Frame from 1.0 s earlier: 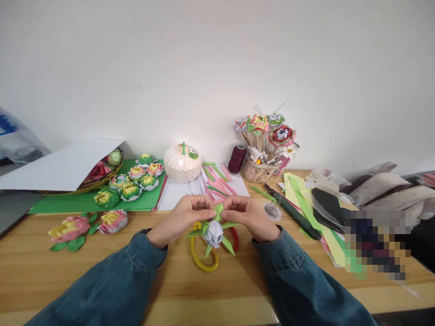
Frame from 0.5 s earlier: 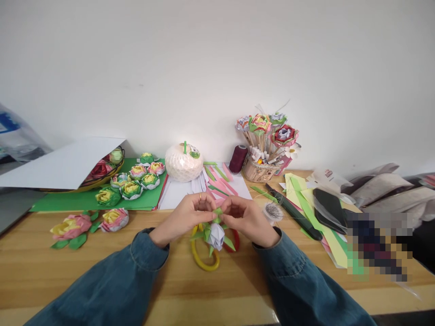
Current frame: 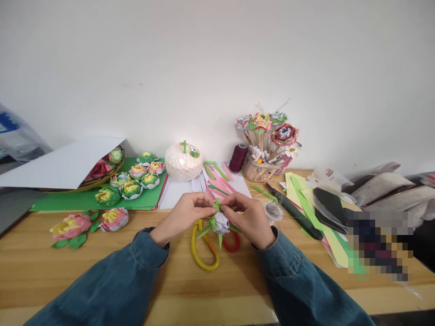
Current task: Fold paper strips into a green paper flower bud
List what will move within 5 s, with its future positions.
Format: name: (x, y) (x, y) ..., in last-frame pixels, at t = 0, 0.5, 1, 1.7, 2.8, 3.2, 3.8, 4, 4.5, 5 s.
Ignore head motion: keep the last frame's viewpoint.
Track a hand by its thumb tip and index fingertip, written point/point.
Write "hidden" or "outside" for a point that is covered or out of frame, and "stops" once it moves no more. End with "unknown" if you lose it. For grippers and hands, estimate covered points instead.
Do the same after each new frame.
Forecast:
green and white paper flower bud: (219, 223) (215, 222) (212, 214) (212, 202) (206, 195) (215, 214) (215, 210) (217, 208) (217, 211) (218, 213)
left hand: (217, 211)/(214, 209) (212, 211)/(213, 212) (215, 202)/(215, 201) (206, 197)/(210, 198) (201, 187)/(200, 189) (211, 197)/(210, 203) (217, 206)/(219, 199) (215, 206)/(220, 197) (215, 205)/(215, 202) (215, 205)/(214, 203)
right hand: (222, 207)/(221, 205) (221, 213)/(218, 216) (225, 206)/(219, 205) (218, 204)/(223, 212) (230, 203)/(233, 211) (232, 196)/(219, 197) (223, 206)/(218, 195) (224, 206)/(219, 197) (222, 207)/(220, 205) (220, 208)/(220, 207)

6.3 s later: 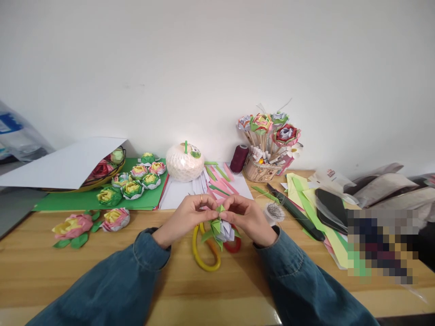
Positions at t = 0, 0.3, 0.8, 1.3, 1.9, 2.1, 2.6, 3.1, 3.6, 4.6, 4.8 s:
green and white paper flower bud: (221, 228) (219, 227) (217, 229) (217, 231) (219, 223) (219, 223) (218, 215) (215, 202) (215, 202) (217, 206) (214, 202)
left hand: (220, 213)/(217, 213) (220, 212)/(216, 211) (219, 212)/(217, 211) (219, 212)/(216, 213) (216, 209)/(216, 207) (217, 213)/(215, 211) (215, 203)/(219, 198) (210, 201)/(217, 203) (210, 202)/(218, 204) (212, 202)/(215, 206) (206, 194)/(208, 196)
right hand: (219, 216)/(226, 214) (220, 212)/(225, 212) (220, 214)/(226, 214) (219, 216)/(224, 216) (221, 212)/(222, 215) (222, 213)/(222, 217) (226, 208)/(220, 210) (218, 208)/(221, 215) (220, 206)/(224, 213) (227, 206)/(230, 212) (229, 205)/(234, 211)

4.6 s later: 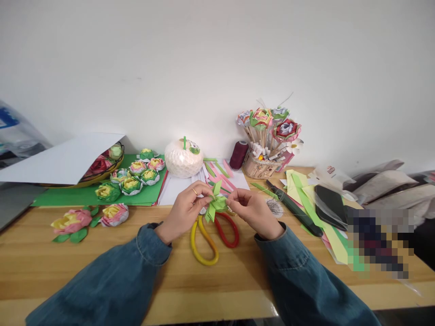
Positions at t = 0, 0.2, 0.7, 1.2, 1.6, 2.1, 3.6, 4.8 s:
green and white paper flower bud: (215, 202) (213, 197) (220, 203) (216, 209) (220, 208) (221, 201) (216, 216) (212, 200)
left hand: (210, 197)/(214, 201) (204, 189)/(207, 191) (210, 197)/(211, 199) (211, 197)/(219, 191) (217, 202)/(222, 197) (216, 205)/(224, 200) (215, 203)/(214, 203) (209, 196)/(214, 198)
right hand: (225, 201)/(229, 207) (228, 201)/(233, 207) (233, 189)/(225, 186) (223, 204)/(219, 191) (225, 202)/(225, 197) (227, 199)/(227, 196) (222, 205)/(223, 205) (219, 200)/(223, 212)

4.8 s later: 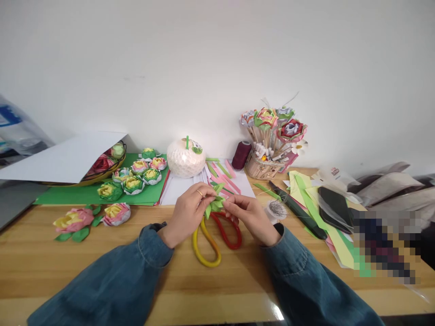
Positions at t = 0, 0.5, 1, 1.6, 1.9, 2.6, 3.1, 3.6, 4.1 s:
green and white paper flower bud: (215, 201) (214, 200) (214, 197) (220, 214) (215, 215) (220, 207) (218, 220) stops
left hand: (212, 197)/(217, 199) (210, 193)/(213, 195) (211, 190)/(209, 192) (219, 201)/(217, 201) (217, 202)/(217, 202) (216, 201)/(221, 198) (221, 205)/(217, 207) stops
right hand: (222, 201)/(226, 213) (224, 202)/(230, 211) (229, 201)/(235, 212) (227, 200)/(226, 198) (222, 206)/(219, 200) (229, 203)/(227, 192) (221, 208)/(227, 209) (221, 210)/(224, 208) (223, 209)/(222, 209)

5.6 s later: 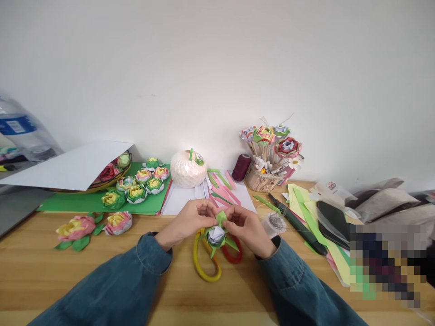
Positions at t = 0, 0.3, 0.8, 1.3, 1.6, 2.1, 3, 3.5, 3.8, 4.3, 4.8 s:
green and white paper flower bud: (217, 235) (217, 231) (219, 219) (217, 211) (217, 208) (216, 209) (224, 223) (221, 221) (223, 217) stops
left hand: (219, 222)/(218, 218) (218, 221)/(217, 218) (220, 212)/(219, 211) (217, 210)/(216, 213) (211, 206)/(209, 208) (210, 204)/(206, 206) (217, 209)/(211, 210) (219, 212)/(223, 208) (217, 212)/(221, 213) (217, 213)/(223, 212) (218, 216)/(222, 216)
right hand: (220, 222)/(225, 223) (222, 221)/(222, 222) (232, 214)/(227, 216) (224, 211)/(227, 222) (221, 215)/(225, 225) (223, 216)/(226, 227) (233, 206)/(227, 203) (228, 214)/(223, 205) (231, 215)/(225, 205) (232, 218)/(223, 209) (230, 220)/(224, 213)

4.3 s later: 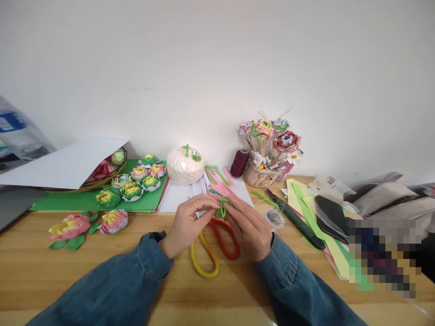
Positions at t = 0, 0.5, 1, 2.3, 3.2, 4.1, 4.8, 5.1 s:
green and white paper flower bud: (222, 209) (220, 212) (218, 216) (219, 227) (218, 222) (215, 236) (215, 231) (214, 227)
left hand: (214, 210)/(220, 209) (215, 213)/(219, 213) (217, 219)/(223, 210) (222, 215)/(216, 209) (220, 217)/(219, 216) (219, 219)/(216, 216) (218, 216)/(215, 216) (217, 213)/(216, 210)
right hand: (229, 215)/(220, 206) (227, 217)/(220, 209) (226, 218)/(221, 212) (224, 213)/(227, 213) (224, 217)/(224, 216) (219, 222)/(225, 218) (218, 216)/(223, 219) (218, 217)/(220, 217)

